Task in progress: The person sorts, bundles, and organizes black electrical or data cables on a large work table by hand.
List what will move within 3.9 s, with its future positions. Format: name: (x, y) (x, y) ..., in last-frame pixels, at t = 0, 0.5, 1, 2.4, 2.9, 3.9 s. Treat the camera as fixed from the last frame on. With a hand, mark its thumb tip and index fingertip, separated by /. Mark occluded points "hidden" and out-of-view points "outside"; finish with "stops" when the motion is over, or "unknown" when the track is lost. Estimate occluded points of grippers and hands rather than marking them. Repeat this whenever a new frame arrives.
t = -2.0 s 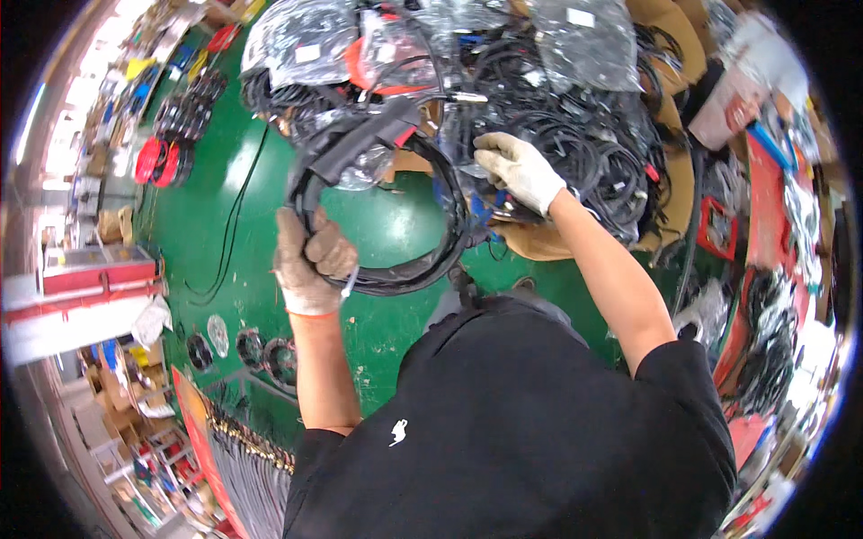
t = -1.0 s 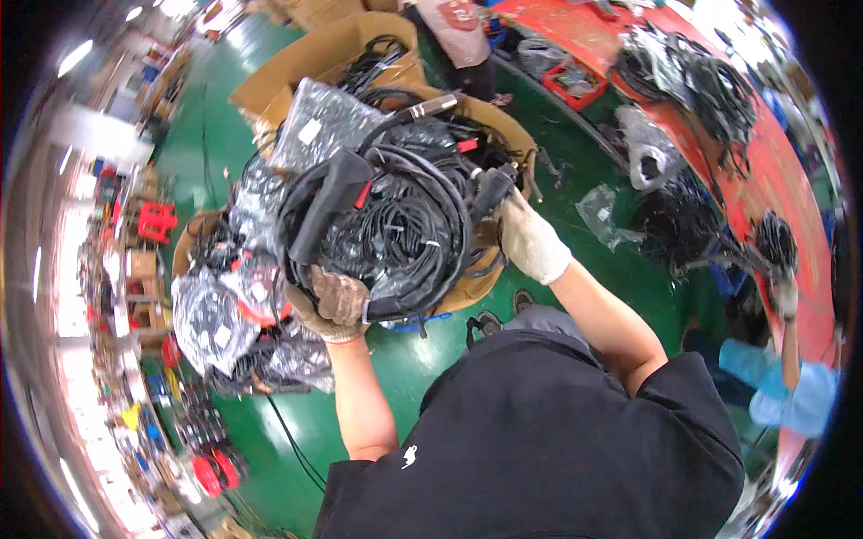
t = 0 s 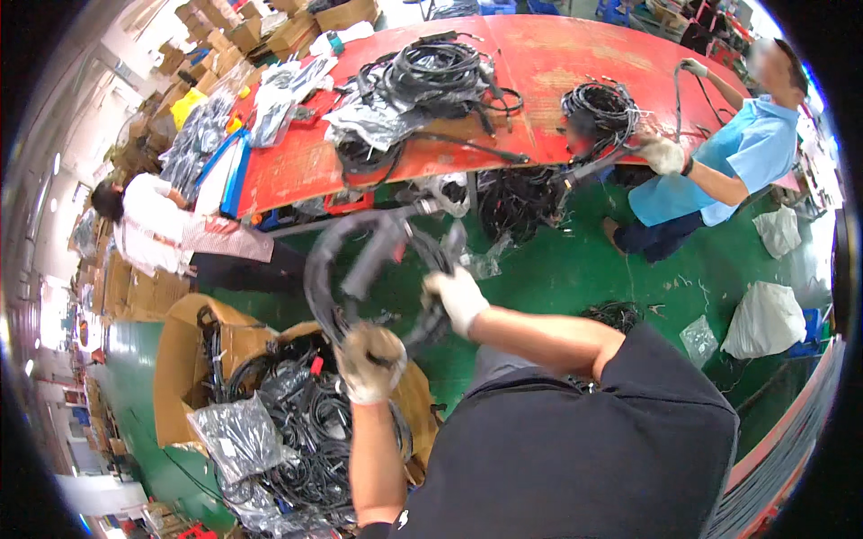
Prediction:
coiled black welding torch cable with red trigger: (378, 283) (394, 73) stops
left hand: (363, 331)/(374, 359) (415, 238)/(416, 252) (425, 293)/(427, 301) (494, 241)/(490, 248) (486, 257)/(480, 264) (464, 270)/(459, 279)
right hand: (431, 279)/(430, 280) (521, 240)/(525, 244) (587, 329)/(589, 331) (602, 246)/(605, 254) (592, 226)/(591, 231) (582, 235)/(584, 241)

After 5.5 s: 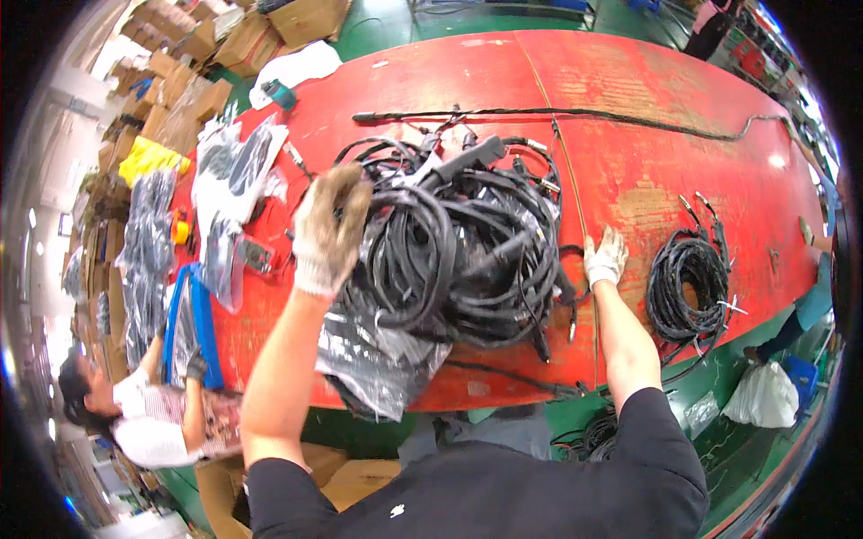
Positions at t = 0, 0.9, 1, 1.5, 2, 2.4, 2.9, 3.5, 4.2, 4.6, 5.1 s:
long black sleeved torch cable: (607, 117) (540, 33) (562, 36) (556, 40) (501, 41) (553, 47) stops
left hand: (366, 190)/(358, 173) (349, 53)/(355, 48) (370, 57)/(377, 50) (391, 77)/(392, 75) (372, 97)/(371, 90) (363, 123)/(367, 107) (493, 397)/(494, 382) (494, 422)/(487, 407) (447, 412)/(442, 400) (450, 407)/(449, 395) (432, 386)/(435, 374)
right hand: (592, 239)/(610, 225) (574, 243)/(589, 225) (582, 250)/(598, 233) (592, 254)/(607, 233) (569, 235)/(586, 219) (571, 228)/(587, 215) (631, 340)/(631, 330) (559, 373)/(560, 359) (544, 383)/(545, 372) (525, 383)/(531, 369) (512, 394)/(518, 384)

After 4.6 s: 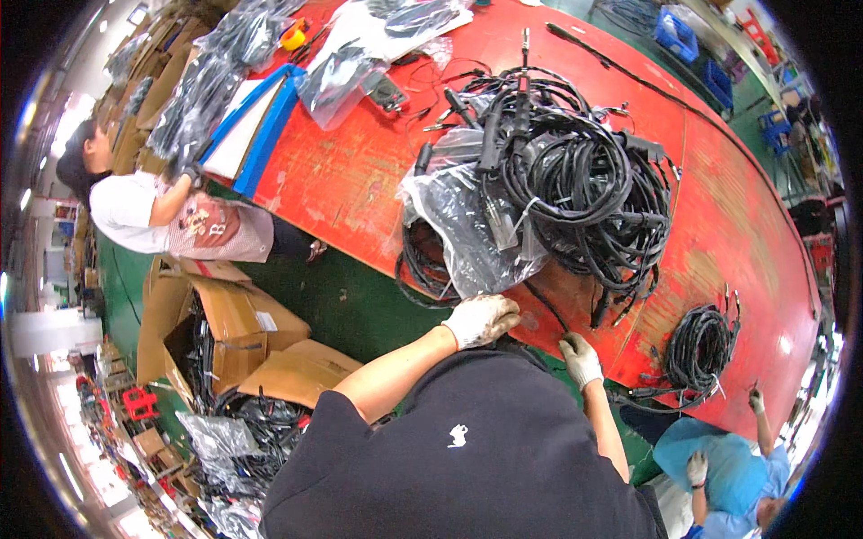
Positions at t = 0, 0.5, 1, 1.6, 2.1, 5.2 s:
long black sleeved torch cable: (700, 349) (700, 349) (700, 349) (700, 349) (701, 345) (756, 349)
left hand: (520, 320)/(519, 311) (530, 291)/(531, 283) (551, 321)/(552, 312) (551, 332)/(549, 326) (539, 327)/(539, 319) outside
right hand: (566, 342)/(571, 335) (557, 344)/(559, 340) (563, 365)/(563, 360) (564, 361)/(565, 355) (637, 389)/(641, 400) (775, 364)/(785, 346)

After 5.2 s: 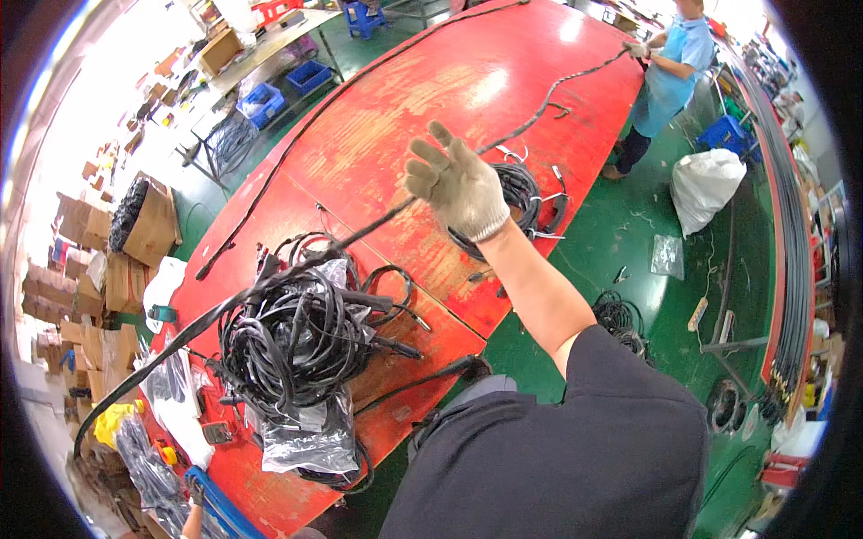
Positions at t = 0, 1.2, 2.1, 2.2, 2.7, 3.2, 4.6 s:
long black sleeved torch cable: (465, 162) (358, 186) (366, 163) (347, 168) (313, 205) (314, 151) (337, 151)
left hand: (88, 454)/(74, 438) (135, 281)/(131, 283) (176, 303)/(175, 306) (168, 326)/(166, 327) (171, 301)/(169, 302) (197, 287)/(197, 282) (211, 294)/(204, 287)
right hand: (461, 147)/(440, 130) (292, 330)/(285, 308) (312, 337)/(304, 316) (305, 338)/(298, 318) (313, 331)/(306, 313) (317, 331)/(311, 316) (331, 336)/(329, 321)

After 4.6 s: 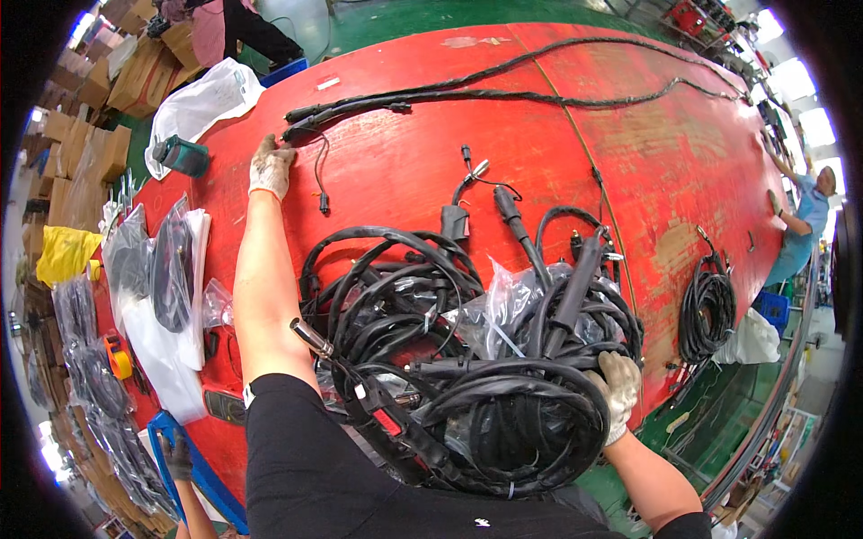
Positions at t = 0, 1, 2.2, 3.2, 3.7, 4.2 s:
left hand: (267, 156)/(258, 138) (228, 222)/(241, 205) (592, 479)/(592, 470) (571, 475)/(566, 465) (574, 465)/(567, 453) (580, 458)/(572, 445)
right hand: (577, 394)/(585, 374) (561, 383)/(558, 361) (645, 373)/(641, 365) (626, 409)/(625, 392) (662, 377)/(661, 368) (652, 383)/(649, 374)

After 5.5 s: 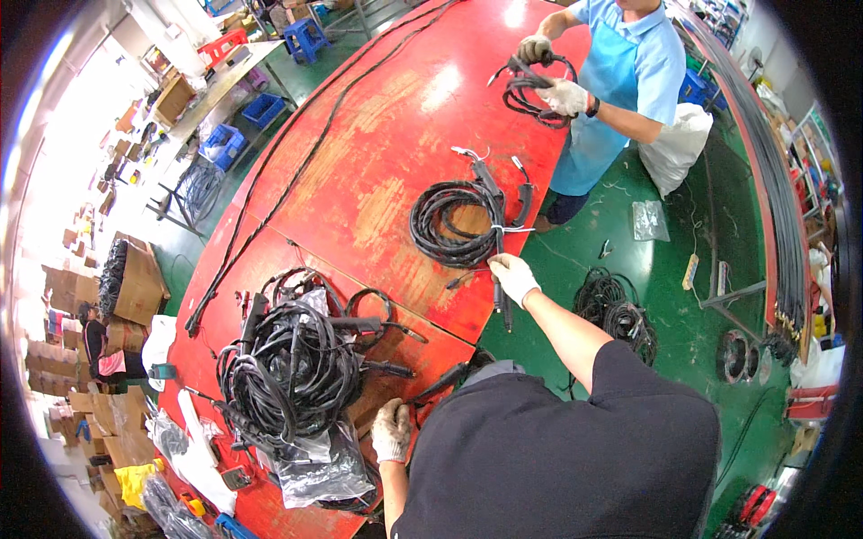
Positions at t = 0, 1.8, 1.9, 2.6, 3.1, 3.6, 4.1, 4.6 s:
long black sleeved torch cable: (539, 88) (342, 179) (349, 173) (337, 201) (309, 193) (279, 170) (164, 186) (224, 223)
left hand: (407, 408)/(402, 401) (334, 327)/(330, 291) (287, 340)/(282, 310) outside/(252, 506) outside/(112, 523) (68, 411)/(60, 391) (78, 327)/(76, 324) (170, 321)/(169, 322)
right hand: (495, 263)/(492, 262) (377, 320)/(359, 309) (355, 308)/(331, 295) (244, 175)/(256, 158) (193, 319)/(178, 294) (233, 382)/(214, 374) (292, 408)/(284, 401) (309, 402)/(304, 398)

